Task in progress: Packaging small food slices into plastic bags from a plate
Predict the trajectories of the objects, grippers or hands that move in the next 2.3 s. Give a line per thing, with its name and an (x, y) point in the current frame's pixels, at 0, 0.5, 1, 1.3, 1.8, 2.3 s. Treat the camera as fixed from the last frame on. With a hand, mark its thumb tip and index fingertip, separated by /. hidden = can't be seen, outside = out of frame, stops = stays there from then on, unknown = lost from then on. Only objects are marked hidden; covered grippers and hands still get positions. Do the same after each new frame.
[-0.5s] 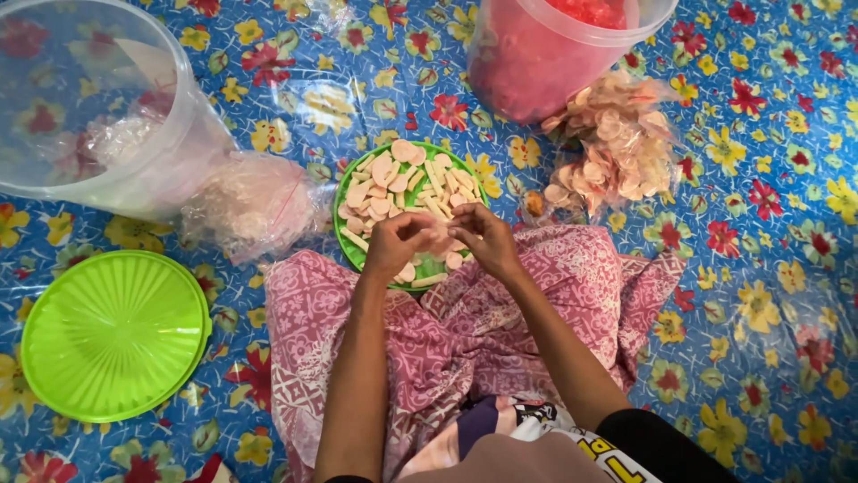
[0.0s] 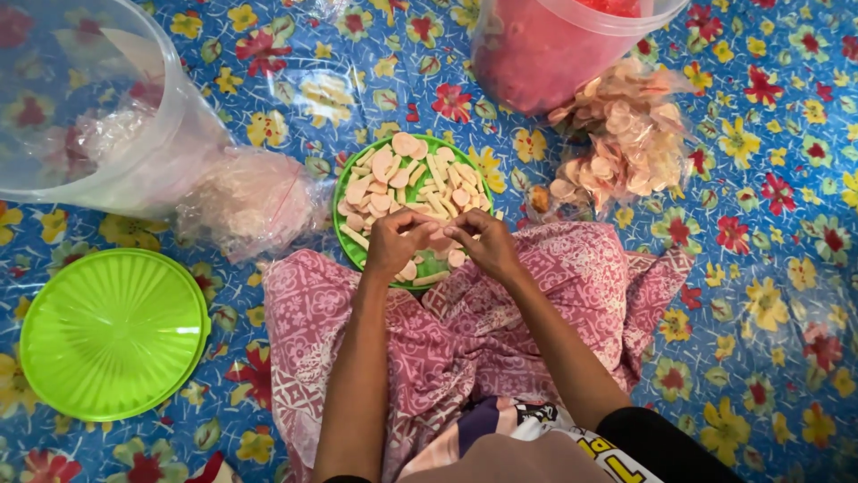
small clear plastic bag of food slices: (432, 236) (431, 239) (447, 250) (540, 232) (757, 47) hidden
left hand: (437, 227)/(435, 221) (431, 218)/(432, 226) (442, 226)/(447, 236) (429, 220)/(431, 211) (428, 231)/(430, 225) (391, 207)/(392, 199)
right hand: (447, 233)/(449, 228) (448, 235)/(452, 234) (469, 256)/(477, 260) (559, 235)/(559, 236) (767, 62)/(763, 60) (543, 198)/(546, 188)

